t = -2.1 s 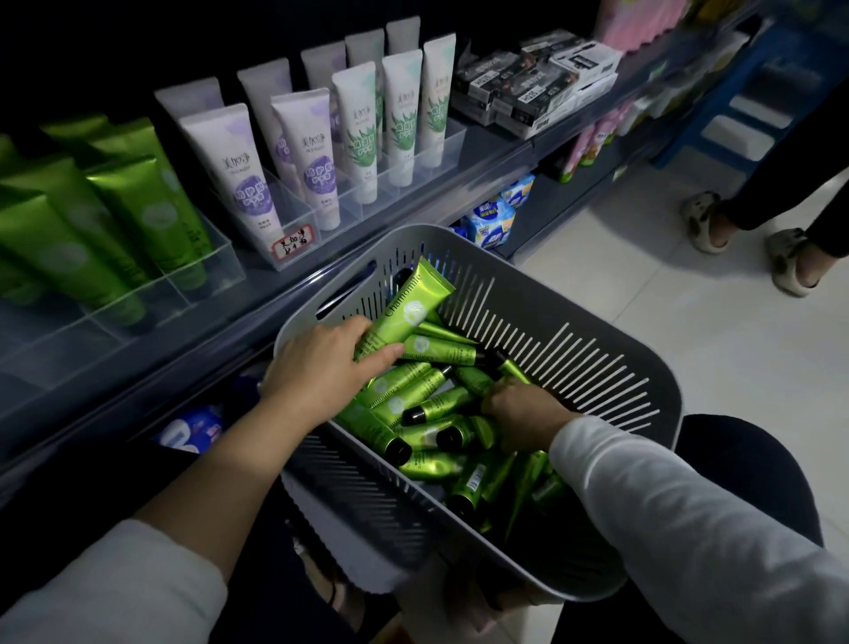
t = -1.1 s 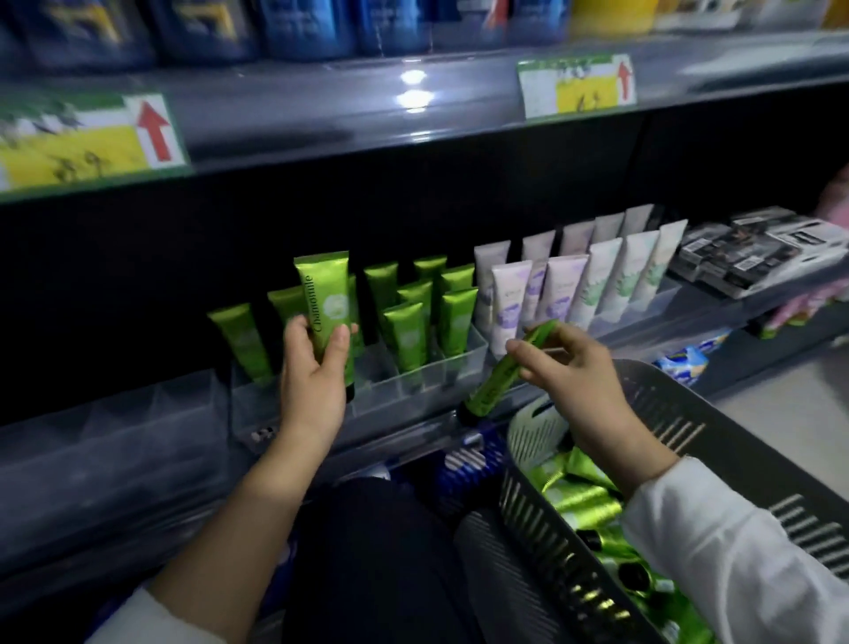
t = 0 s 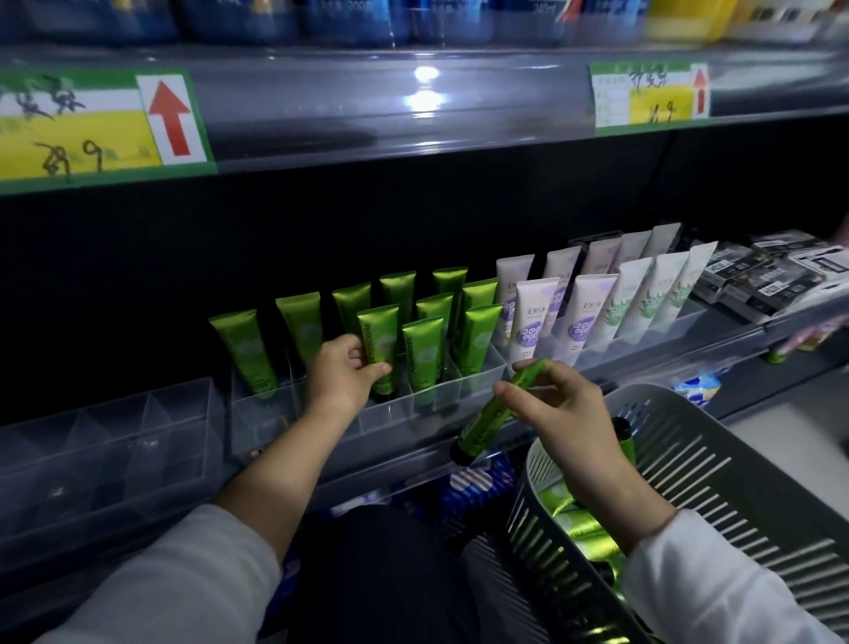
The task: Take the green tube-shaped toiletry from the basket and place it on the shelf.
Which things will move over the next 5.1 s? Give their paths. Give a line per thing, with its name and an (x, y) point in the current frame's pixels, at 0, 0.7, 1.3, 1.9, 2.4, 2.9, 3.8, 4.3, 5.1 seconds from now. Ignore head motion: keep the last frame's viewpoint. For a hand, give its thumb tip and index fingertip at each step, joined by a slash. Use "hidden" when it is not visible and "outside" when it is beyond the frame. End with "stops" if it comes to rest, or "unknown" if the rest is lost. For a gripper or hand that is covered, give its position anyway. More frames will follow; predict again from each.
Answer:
green tube with black cap: (497, 413) (423, 399) (353, 345) (367, 374) stops
green tube with black cap: hidden hidden hidden hidden hidden hidden hidden (675, 611) (651, 490)
left hand: (390, 364)/(373, 355) (432, 423)/(423, 385) (364, 354)/(341, 375) (375, 386)/(360, 391) (373, 389)/(354, 396) (362, 396)/(334, 365) (626, 472)/(612, 463) (617, 469)/(599, 467) (663, 494)/(610, 467)
right hand: (494, 387)/(504, 378) (411, 383)/(438, 382) (505, 466)/(508, 437) (501, 479)/(507, 441) (504, 485)/(508, 446) (503, 483)/(505, 438) (660, 538)/(664, 510) (650, 621)/(631, 591) (688, 495)/(673, 507)

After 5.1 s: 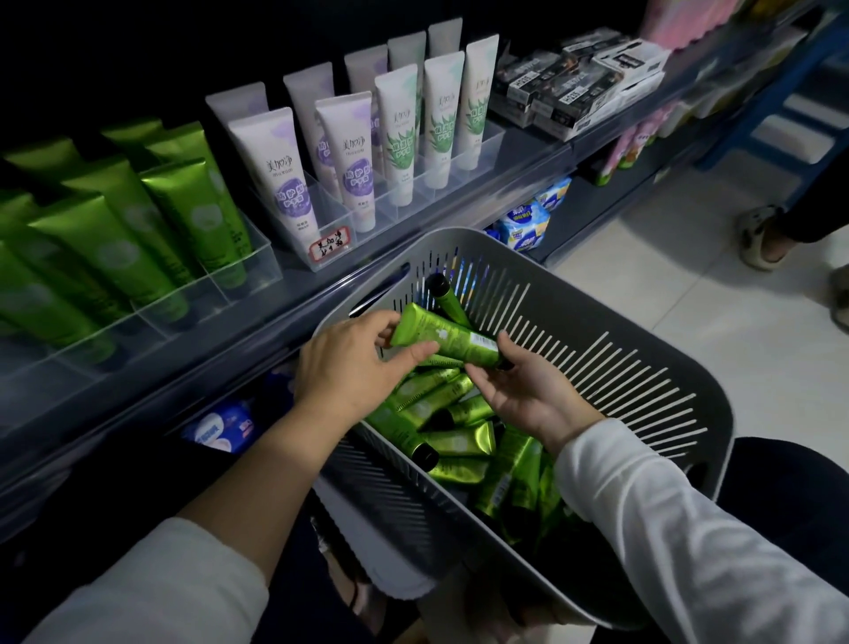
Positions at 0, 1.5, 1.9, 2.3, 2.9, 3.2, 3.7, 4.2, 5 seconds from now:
green tube with black cap: (448, 337) (375, 300) (293, 293) (19, 323) outside outside outside outside outside
green tube with black cap: hidden (462, 347) (423, 286) (258, 325) (105, 354) (114, 335) (155, 328) (152, 327) outside
left hand: (438, 340)/(405, 328) (351, 289)/(346, 309) (213, 260)/(219, 276) outside outside outside outside outside outside
right hand: (491, 331)/(477, 347) (452, 379)/(448, 363) (401, 277)/(395, 280) (215, 316)/(205, 331) (76, 375)/(72, 368) (35, 372)/(113, 334) (105, 360)/(151, 330) (109, 357)/(139, 335) (51, 398)/(48, 340)

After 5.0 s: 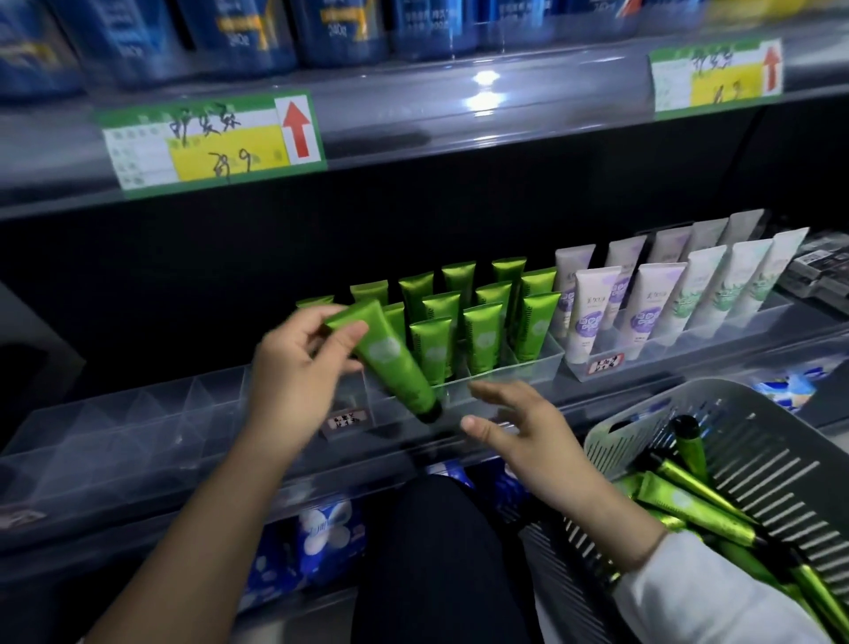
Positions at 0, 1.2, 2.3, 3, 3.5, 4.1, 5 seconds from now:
green tube with black cap: (389, 359) (377, 371) (378, 367) stops
left hand: (362, 321)/(359, 313) (373, 343)/(368, 328) (372, 347)/(364, 321) (368, 348)/(359, 324) (319, 359)/(321, 380) (644, 437)/(634, 429) (703, 448)/(669, 417)
right hand: (460, 422)/(461, 385) (500, 420)/(498, 366) (503, 416)/(497, 363) (502, 415)/(496, 361) (529, 414)/(521, 364) (703, 492)/(702, 448) (681, 502)/(692, 470)

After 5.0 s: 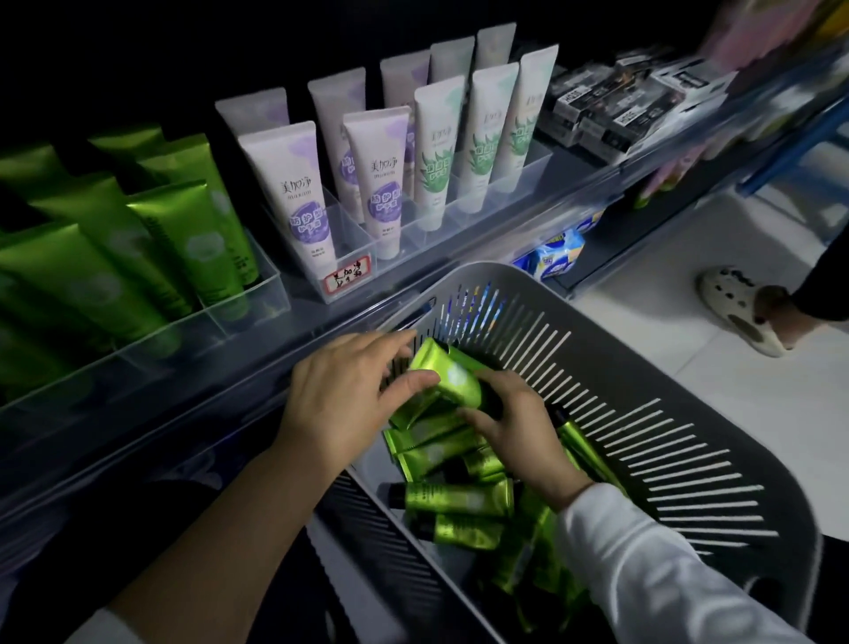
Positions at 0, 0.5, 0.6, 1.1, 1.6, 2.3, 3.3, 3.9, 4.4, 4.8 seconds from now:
green tube with black cap: (448, 376) (400, 341) (383, 334) (346, 323) (302, 378) hidden hidden outside outside outside
green tube with black cap: hidden hidden hidden (437, 361) (476, 363) (89, 422) outside outside outside outside
left hand: (442, 371)/(421, 329) (413, 342)/(387, 345) (385, 325)/(363, 332) (350, 308)/(335, 308) (301, 313)/(298, 312) unknown
right hand: (457, 408)/(468, 369) (420, 376)/(427, 343) (443, 352)/(432, 333) (430, 373)/(431, 350) (523, 327)/(525, 330) (126, 381)/(50, 465) unknown

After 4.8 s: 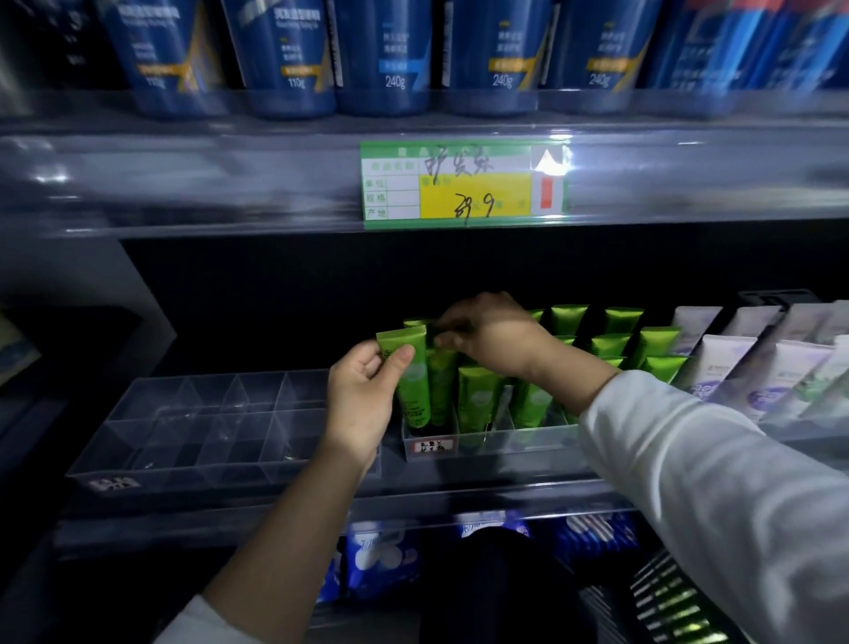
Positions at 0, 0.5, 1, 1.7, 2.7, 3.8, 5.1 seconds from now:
green tube with black cap: (409, 377) (418, 402) stops
green tube with black cap: hidden hidden hidden hidden hidden (841, 540) (834, 522)
left hand: (410, 347)/(414, 340) (423, 399)/(425, 384) (408, 415)/(384, 384) (800, 581)/(795, 561) (792, 547)/(769, 546) (840, 580)/(765, 532) (835, 581)/(815, 554)
right hand: (433, 334)/(430, 322) (497, 319)/(492, 302) (609, 393)/(601, 373) outside (785, 638)/(783, 602) outside outside

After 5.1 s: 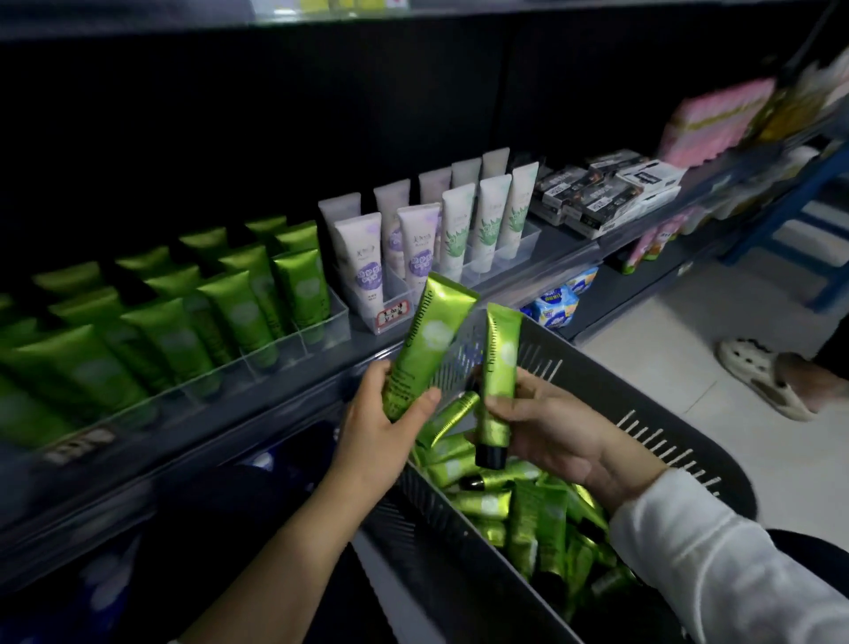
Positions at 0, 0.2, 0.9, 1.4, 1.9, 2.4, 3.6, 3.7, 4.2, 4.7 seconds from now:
green tube with black cap: (427, 348) (355, 343) outside outside outside outside outside outside outside outside
green tube with black cap: (497, 385) (439, 370) (33, 433) outside outside outside outside stops
left hand: (436, 392)/(419, 379) (375, 389)/(355, 373) outside outside outside outside outside outside outside outside
right hand: (477, 412)/(462, 377) (429, 370)/(413, 363) outside outside outside outside outside outside (14, 395)/outside (99, 412)/(49, 383)

